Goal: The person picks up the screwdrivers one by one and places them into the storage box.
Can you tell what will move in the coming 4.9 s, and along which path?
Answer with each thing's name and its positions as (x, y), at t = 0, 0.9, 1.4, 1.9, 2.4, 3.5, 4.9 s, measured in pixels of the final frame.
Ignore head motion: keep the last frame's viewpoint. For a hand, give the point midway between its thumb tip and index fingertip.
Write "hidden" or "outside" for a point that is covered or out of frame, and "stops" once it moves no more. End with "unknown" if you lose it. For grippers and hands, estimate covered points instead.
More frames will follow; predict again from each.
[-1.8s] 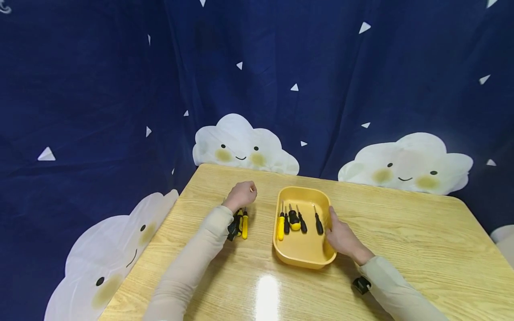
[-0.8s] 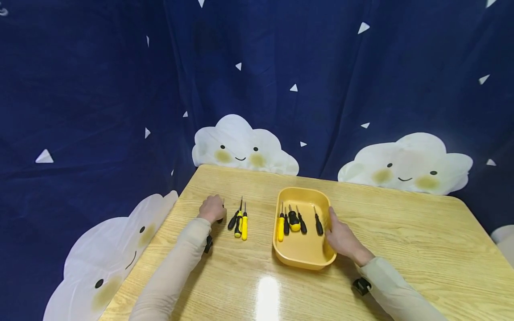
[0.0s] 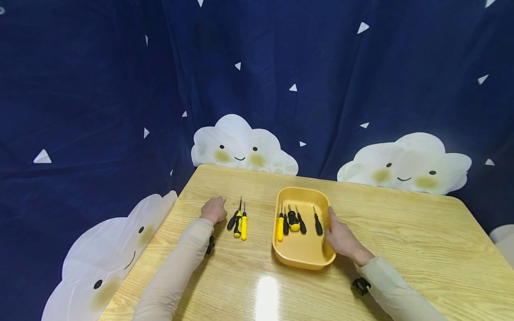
small black screwdriver: hidden hidden (240, 195) (251, 194) (262, 202) (286, 203) (302, 215)
left hand: (227, 207) (233, 199) (244, 198) (255, 194) (272, 193) (294, 192) (308, 204)

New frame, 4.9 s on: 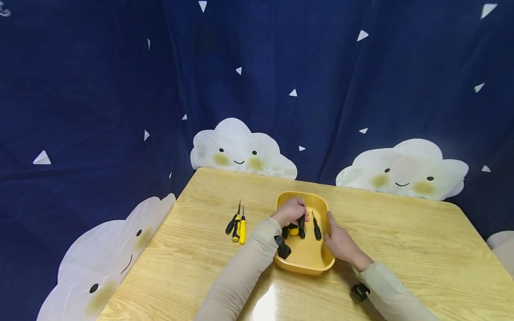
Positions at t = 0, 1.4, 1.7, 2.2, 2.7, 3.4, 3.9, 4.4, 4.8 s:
small black screwdriver: (301, 218) (308, 225) stops
left hand: (307, 208) (311, 218) (309, 217) (311, 215) (313, 208) (302, 201) (288, 198) (270, 200) (259, 202)

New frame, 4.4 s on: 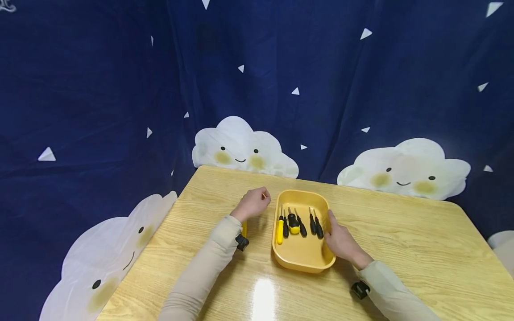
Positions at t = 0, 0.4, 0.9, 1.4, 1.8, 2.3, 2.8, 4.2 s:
small black screwdriver: (233, 222) (233, 222) (233, 222) (233, 222) (233, 221) (234, 214) (236, 212) (249, 198)
left hand: (272, 198) (261, 201) (249, 205) (241, 211) (239, 215) (237, 215) (236, 216) (253, 199)

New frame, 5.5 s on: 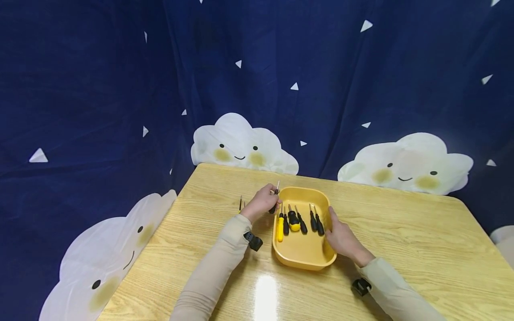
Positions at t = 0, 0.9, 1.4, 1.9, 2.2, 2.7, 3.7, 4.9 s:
small black screwdriver: (274, 202) (294, 207) (304, 210) (307, 212) (307, 214) (308, 218) (315, 213) (315, 213)
left hand: (281, 195) (301, 198) (311, 203) (314, 207) (314, 208) (315, 215) (311, 214) (309, 195)

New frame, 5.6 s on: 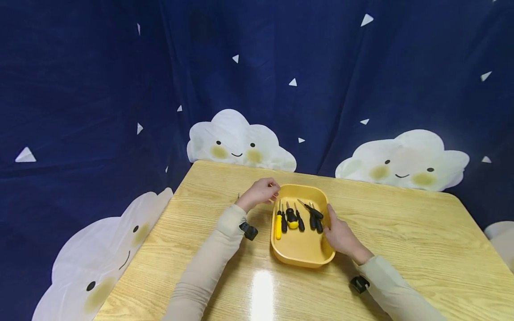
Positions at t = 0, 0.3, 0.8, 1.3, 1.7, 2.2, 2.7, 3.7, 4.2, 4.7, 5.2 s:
long black and yellow screwdriver: (236, 220) (236, 220) (236, 220) (236, 220) (237, 220) (236, 219) (233, 217) (236, 203) (247, 192) (260, 190) (269, 191)
left hand: (282, 189) (270, 191) (255, 197) (243, 208) (241, 212) (241, 214) (240, 210) (240, 204) (249, 195) (265, 186) (275, 185)

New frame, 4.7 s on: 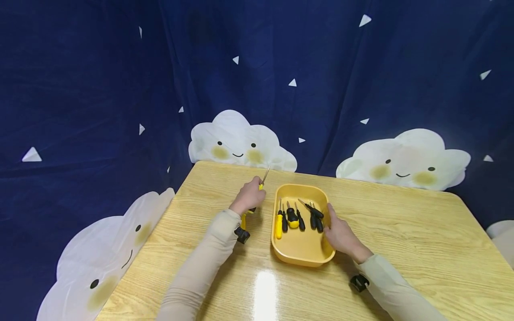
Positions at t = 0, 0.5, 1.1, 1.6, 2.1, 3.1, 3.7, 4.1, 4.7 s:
long black and yellow screwdriver: (260, 189) (269, 190) (280, 191) (288, 194) (297, 198) (301, 206) (302, 211) (303, 216) (306, 220)
left hand: (265, 186) (275, 185) (287, 184) (295, 185) (303, 189) (307, 201) (307, 204) (308, 212) (312, 215)

